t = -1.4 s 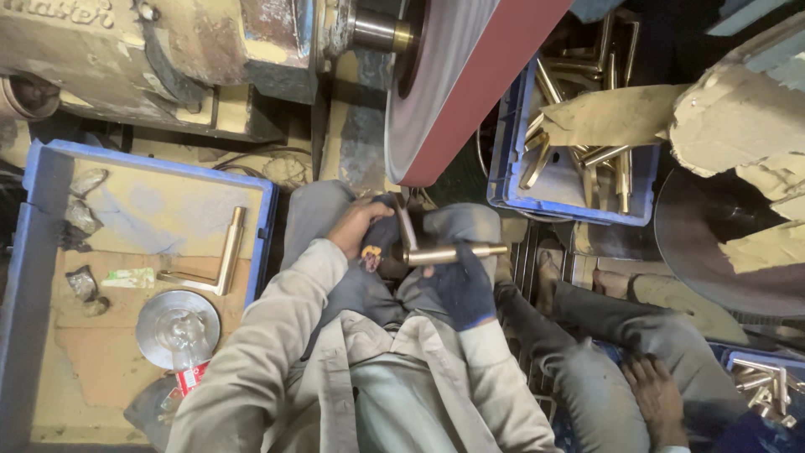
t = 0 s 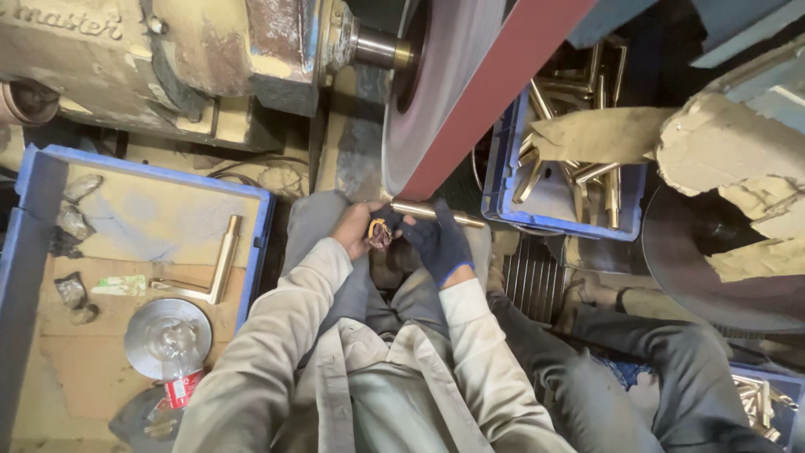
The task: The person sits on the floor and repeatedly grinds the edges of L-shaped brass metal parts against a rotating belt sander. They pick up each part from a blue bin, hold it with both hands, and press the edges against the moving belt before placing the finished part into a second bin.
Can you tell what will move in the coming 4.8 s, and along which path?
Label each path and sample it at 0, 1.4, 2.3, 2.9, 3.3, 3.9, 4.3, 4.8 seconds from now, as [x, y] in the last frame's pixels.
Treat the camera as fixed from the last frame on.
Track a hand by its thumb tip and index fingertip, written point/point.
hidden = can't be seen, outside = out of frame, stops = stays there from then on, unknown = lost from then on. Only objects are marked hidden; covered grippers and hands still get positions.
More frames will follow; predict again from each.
L-shaped brass part: [421, 211] [425, 295] [429, 223] [408, 251] [327, 252] [214, 240] [219, 258] [180, 248]
dark folded glove pad with orange trim: [384, 224] [363, 304] [387, 228] [354, 285] [302, 314] [214, 276] [245, 271] [295, 245]
left hand: [383, 204]/[396, 212] [375, 291]/[386, 271] [396, 207]/[400, 207] [360, 259]/[373, 259] [286, 277]/[289, 271] [180, 266]/[193, 264] [214, 254]/[218, 252] [312, 241]/[298, 228]
right hand: [441, 202]/[421, 204] [457, 295]/[431, 292] [455, 221]/[442, 220] [421, 252]/[402, 248] [314, 294]/[306, 280] [327, 283]/[318, 270] [337, 280]/[327, 271] [348, 250]/[343, 253]

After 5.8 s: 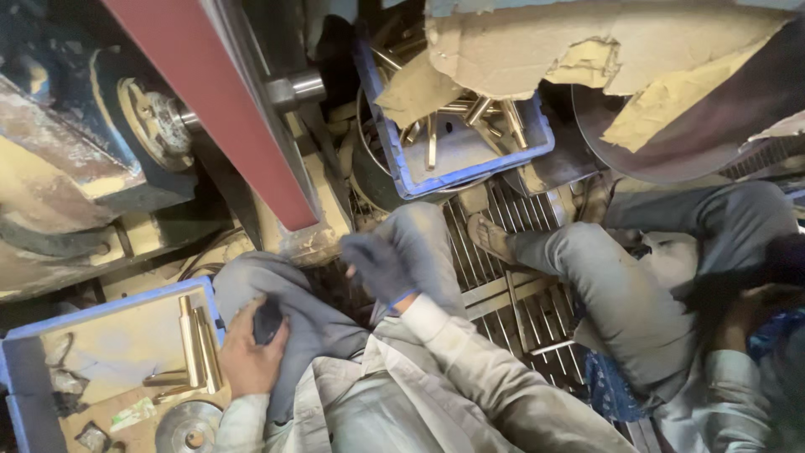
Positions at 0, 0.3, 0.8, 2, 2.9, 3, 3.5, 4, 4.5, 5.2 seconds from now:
L-shaped brass part: hidden hidden hidden hidden hidden hidden [434, 256] [380, 322] [342, 292] [363, 279]
dark folded glove pad with orange trim: [267, 320] [261, 311] [250, 311] [242, 317] [232, 321] [231, 320] [245, 315] [309, 306] [272, 309] [278, 309]
left hand: [287, 318]/[261, 297] [279, 313]/[257, 289] [269, 312]/[245, 291] [258, 320]/[236, 297] [248, 322]/[225, 300] [248, 323]/[225, 299] [262, 318]/[242, 295] [331, 301]/[335, 296] [284, 296]/[285, 284] [303, 313]/[296, 282]
right hand: [347, 253]/[343, 244] [408, 169]/[409, 160] [395, 153]/[400, 150] [395, 118]/[400, 100] [422, 70]/[421, 70] [464, 73]/[451, 74] [503, 182]/[476, 182] [426, 225]/[384, 239] [340, 294]/[341, 259] [360, 286]/[361, 259]

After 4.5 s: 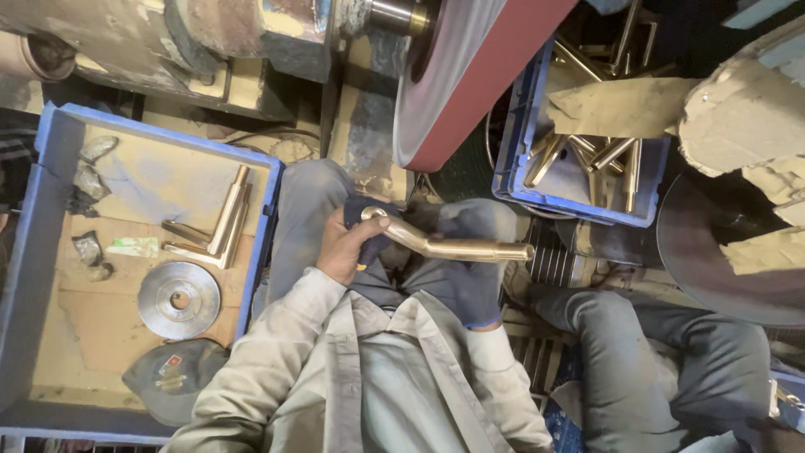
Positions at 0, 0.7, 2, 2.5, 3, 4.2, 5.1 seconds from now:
L-shaped brass part: [443, 249] [466, 248] [448, 171] [455, 173] [438, 172] [457, 170] [440, 173]
dark folded glove pad with orange trim: [365, 226] [374, 230] [378, 183] [383, 186] [374, 182] [388, 189] [381, 184]
left hand: [385, 221]/[386, 210] [399, 248]/[402, 215] [390, 174]/[394, 168] [397, 174]/[400, 170] [386, 169]/[389, 163] [403, 178]/[404, 174] [397, 172]/[398, 169]
right hand: [446, 252]/[461, 219] [454, 252]/[468, 228] [440, 177]/[445, 164] [448, 179]/[453, 171] [437, 173]/[440, 157] [453, 175]/[453, 164] [450, 168]/[447, 154]

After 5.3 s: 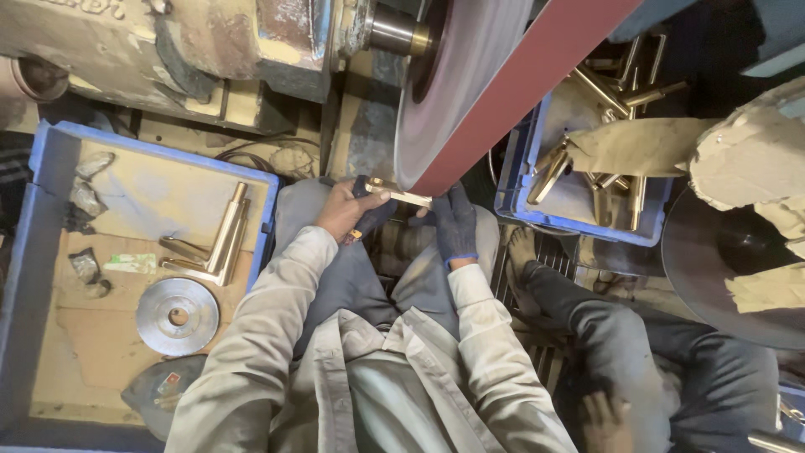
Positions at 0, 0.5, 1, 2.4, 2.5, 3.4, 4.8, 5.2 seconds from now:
L-shaped brass part: [419, 200] [444, 205] [442, 204] [426, 202] [433, 204] [444, 204] [434, 204] [436, 202]
dark folded glove pad with orange trim: [372, 208] [388, 214] [387, 214] [381, 213] [385, 214] [392, 217] stops
left hand: [387, 196]/[388, 191] [404, 201]/[405, 198] [402, 201]/[404, 198] [395, 199]/[396, 194] [400, 201]/[400, 196] [406, 203]/[407, 198] stops
right hand: [438, 191]/[436, 178] [457, 197]/[452, 186] [454, 195]/[445, 199] [449, 188]/[437, 189] [452, 191]/[442, 195] [459, 190]/[448, 196] stops

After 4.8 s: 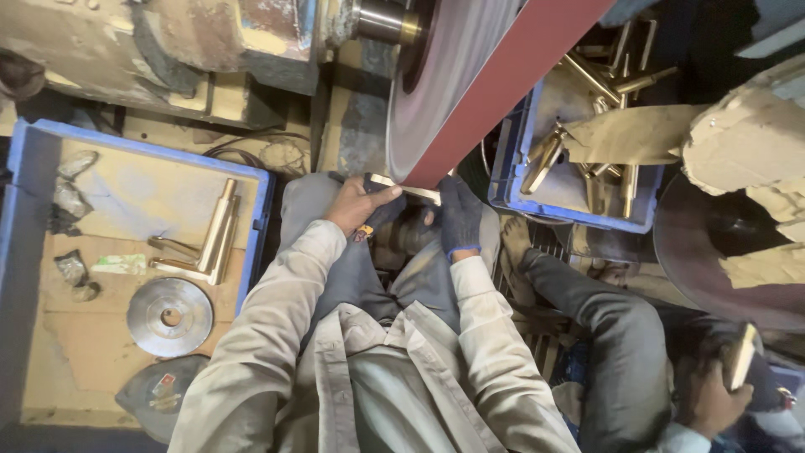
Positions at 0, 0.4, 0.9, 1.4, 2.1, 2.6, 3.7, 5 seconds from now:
L-shaped brass part: [428, 195] [429, 194] [436, 194] [429, 193] [425, 202] [475, 246] [469, 232] [460, 205]
dark folded glove pad with orange trim: [381, 208] [386, 208] [389, 209] [389, 208] [375, 222] [383, 252] [393, 237] [404, 211]
left hand: [397, 191]/[398, 189] [401, 190]/[400, 188] [404, 193]/[406, 189] [403, 190]/[404, 188] [392, 208]/[392, 199] [386, 216]/[398, 219] [418, 248]/[413, 229] [423, 196]/[423, 195]
right hand: [449, 181]/[439, 185] [451, 183]/[442, 183] [454, 179]/[441, 187] [453, 175]/[438, 185] [444, 193]/[435, 187] [469, 254]/[478, 229] [462, 237]/[472, 216] [467, 186]/[464, 193]

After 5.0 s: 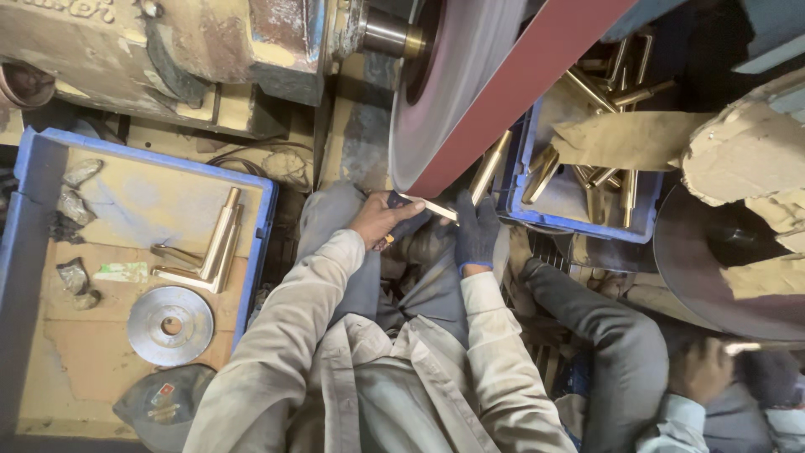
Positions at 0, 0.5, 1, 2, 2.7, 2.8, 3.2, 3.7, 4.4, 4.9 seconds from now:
L-shaped brass part: [458, 214] [459, 218] [458, 210] [452, 208] [447, 205] [448, 206] [427, 201] [426, 205] [430, 204] [423, 202]
dark folded glove pad with orange trim: [402, 219] [398, 229] [401, 222] [395, 221] [389, 218] [389, 220] [384, 215] stops
left hand: [421, 205]/[422, 204] [416, 221]/[419, 208] [408, 209]/[411, 205] [405, 207]/[408, 203] [398, 205]/[401, 206] [397, 207]/[400, 207] [391, 196]/[392, 200] [392, 207]/[395, 200] [390, 207]/[393, 199] [387, 200]/[390, 200]
right hand: [465, 195]/[462, 202] [463, 208]/[463, 204] [469, 201]/[468, 199] [465, 194]/[463, 195] [461, 193]/[462, 187] [460, 192]/[462, 183] [444, 176]/[436, 178] [448, 186]/[448, 181] [451, 192]/[453, 178] [445, 181]/[438, 178]

